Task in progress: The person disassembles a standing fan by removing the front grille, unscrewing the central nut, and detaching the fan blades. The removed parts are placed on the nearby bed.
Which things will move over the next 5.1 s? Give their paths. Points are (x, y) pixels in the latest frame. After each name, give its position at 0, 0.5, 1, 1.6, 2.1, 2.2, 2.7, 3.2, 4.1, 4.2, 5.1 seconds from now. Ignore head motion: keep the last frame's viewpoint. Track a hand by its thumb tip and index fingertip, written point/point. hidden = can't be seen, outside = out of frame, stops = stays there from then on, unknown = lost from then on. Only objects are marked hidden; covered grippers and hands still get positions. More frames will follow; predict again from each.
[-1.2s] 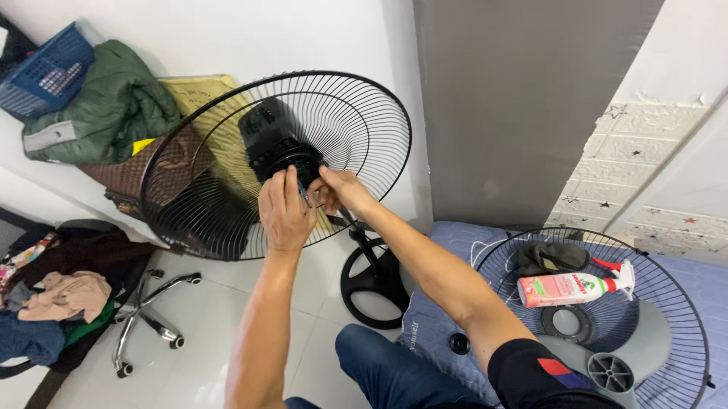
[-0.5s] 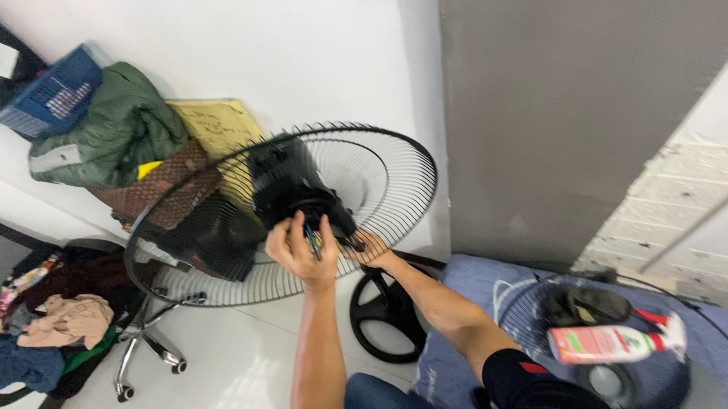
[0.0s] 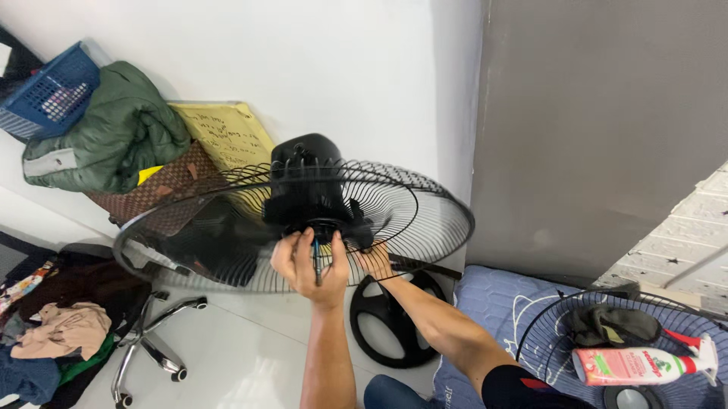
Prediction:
black standing fan with rear grille: (307, 199) (292, 191) (288, 189) (292, 182) (291, 180) (291, 178) (288, 176) (291, 177) (290, 179) stops
black plastic grille lock nut: (316, 231) (295, 225) (291, 223) (297, 217) (294, 215) (294, 214) (289, 214) (293, 214) (292, 214) (290, 218) (287, 222)
left hand: (335, 232)/(310, 231) (307, 223)/(280, 226) (304, 219)/(274, 224) (311, 212)/(283, 220) (307, 212)/(281, 220) (307, 211)/(281, 220) (298, 208)/(280, 221) (283, 210)/(279, 225) (301, 225)/(267, 227) (313, 226)/(267, 224) (311, 229)/(267, 224)
right hand: (347, 250)/(345, 234) (348, 257)/(349, 247) (360, 201)/(357, 190) (335, 203)/(330, 195) (336, 201)/(331, 191) (337, 198)/(333, 189) (333, 198)/(331, 194) stops

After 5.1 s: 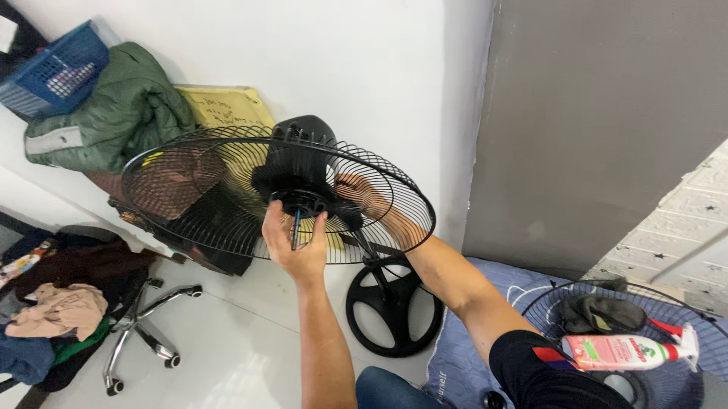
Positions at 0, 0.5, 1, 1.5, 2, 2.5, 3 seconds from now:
black standing fan with rear grille: (298, 172) (297, 177) (300, 177) (290, 182) (291, 189) (292, 182) (297, 182)
black plastic grille lock nut: (298, 204) (297, 209) (300, 209) (290, 214) (292, 220) (292, 213) (296, 212)
left hand: (320, 213)/(279, 205) (306, 214)/(277, 207) (321, 228)/(277, 219) (306, 241)/(261, 219) (313, 252)/(266, 228) (318, 247)/(272, 219) (309, 244)/(267, 218)
right hand: (339, 192)/(336, 186) (431, 175)/(408, 157) (398, 283)/(405, 268) (318, 246)/(319, 223) (322, 241)/(326, 218) (319, 236)/(320, 220) (324, 226)/(314, 221)

